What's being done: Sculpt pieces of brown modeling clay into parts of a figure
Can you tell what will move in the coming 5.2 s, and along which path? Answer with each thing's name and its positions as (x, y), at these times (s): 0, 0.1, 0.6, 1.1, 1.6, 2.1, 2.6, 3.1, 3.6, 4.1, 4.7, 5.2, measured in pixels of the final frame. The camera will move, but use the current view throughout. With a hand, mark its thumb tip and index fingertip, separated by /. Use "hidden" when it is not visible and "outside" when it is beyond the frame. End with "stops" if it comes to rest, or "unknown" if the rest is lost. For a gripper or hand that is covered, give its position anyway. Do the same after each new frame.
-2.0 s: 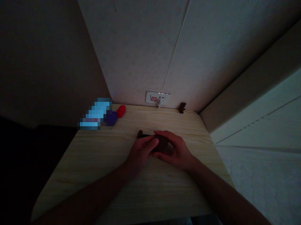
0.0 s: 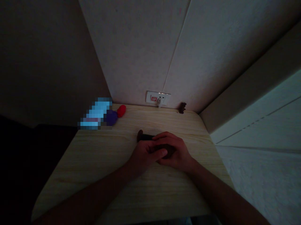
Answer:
left hand: (168, 150)/(168, 150) (168, 151)/(168, 151) (166, 150)/(166, 150) (167, 152)/(163, 155) (167, 152)/(163, 155) (167, 153)/(168, 151) (168, 153)/(167, 153) (167, 152)/(162, 156) (167, 152)/(161, 157) (166, 148)/(167, 150) (163, 146)/(164, 148) (164, 146)/(165, 148)
right hand: (154, 159)/(153, 146) (154, 160)/(154, 146) (154, 159)/(156, 144) (155, 158)/(157, 144) (155, 157)/(156, 140) (155, 158)/(155, 146) (155, 159)/(155, 146) (155, 158)/(156, 143) (155, 157)/(156, 144) (154, 158)/(154, 146) (154, 158)/(155, 136) (154, 158)/(153, 133)

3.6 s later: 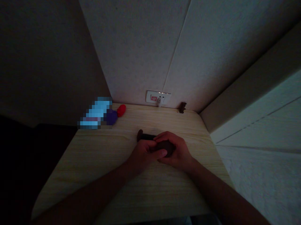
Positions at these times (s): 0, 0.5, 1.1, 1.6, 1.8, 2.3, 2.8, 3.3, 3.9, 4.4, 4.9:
left hand: (167, 152)/(161, 156) (166, 148)/(167, 150) (163, 145)/(165, 148) (164, 146)/(165, 148) (168, 153)/(167, 149) (169, 160)/(164, 154) (162, 144)/(164, 146) (163, 144)/(163, 148) (162, 144)/(163, 148) (164, 145)/(165, 147) (166, 148)/(167, 150)
right hand: (155, 157)/(156, 144) (154, 157)/(154, 145) (154, 158)/(155, 135) (154, 157)/(153, 133) (155, 158)/(151, 136) (155, 159)/(153, 141) (153, 161)/(153, 139) (152, 161)/(155, 141) (153, 166)/(154, 140) (167, 151)/(158, 139) (168, 146)/(160, 144)

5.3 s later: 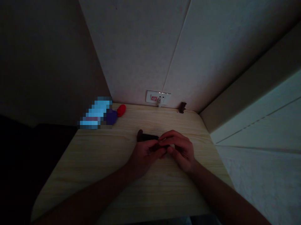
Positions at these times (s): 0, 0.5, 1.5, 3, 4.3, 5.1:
right hand: (168, 149)/(159, 146) (169, 149)/(160, 145) (168, 144)/(163, 145) (171, 147)/(162, 144) (154, 158)/(153, 141) (153, 158)/(153, 138)

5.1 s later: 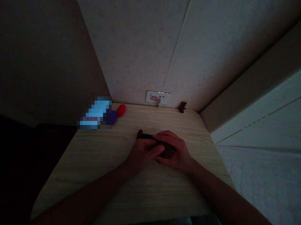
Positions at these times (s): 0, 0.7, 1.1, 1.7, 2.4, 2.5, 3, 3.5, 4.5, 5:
left hand: (164, 147)/(163, 153) (165, 147)/(162, 152) (164, 147)/(162, 152) (163, 146)/(163, 145) (166, 149)/(164, 147) (165, 148)/(165, 149) (163, 145)/(162, 155) (161, 144)/(162, 152) (164, 148)/(162, 155) (163, 148)/(162, 155)
right hand: (153, 158)/(153, 138) (155, 156)/(155, 140) (155, 154)/(155, 140) (153, 158)/(155, 134) (154, 156)/(154, 137) (154, 159)/(152, 139) (152, 162)/(150, 142) (153, 163)/(150, 137) (154, 159)/(155, 144) (154, 160)/(155, 147)

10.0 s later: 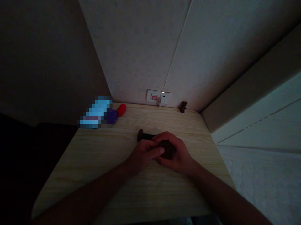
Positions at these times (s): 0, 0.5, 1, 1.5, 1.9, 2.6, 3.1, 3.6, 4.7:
left hand: (165, 149)/(162, 156) (164, 148)/(163, 154) (167, 153)/(164, 154) (168, 155)/(166, 154) (168, 155)/(165, 155) (168, 154)/(163, 156) (167, 148)/(163, 153) (166, 147)/(167, 149) (168, 149)/(164, 153)
right hand: (156, 158)/(156, 144) (156, 156)/(157, 142) (155, 157)/(157, 144) (156, 158)/(158, 146) (156, 157)/(158, 146) (156, 157)/(156, 139) (156, 157)/(156, 136) (155, 159)/(153, 139) (156, 157)/(156, 140)

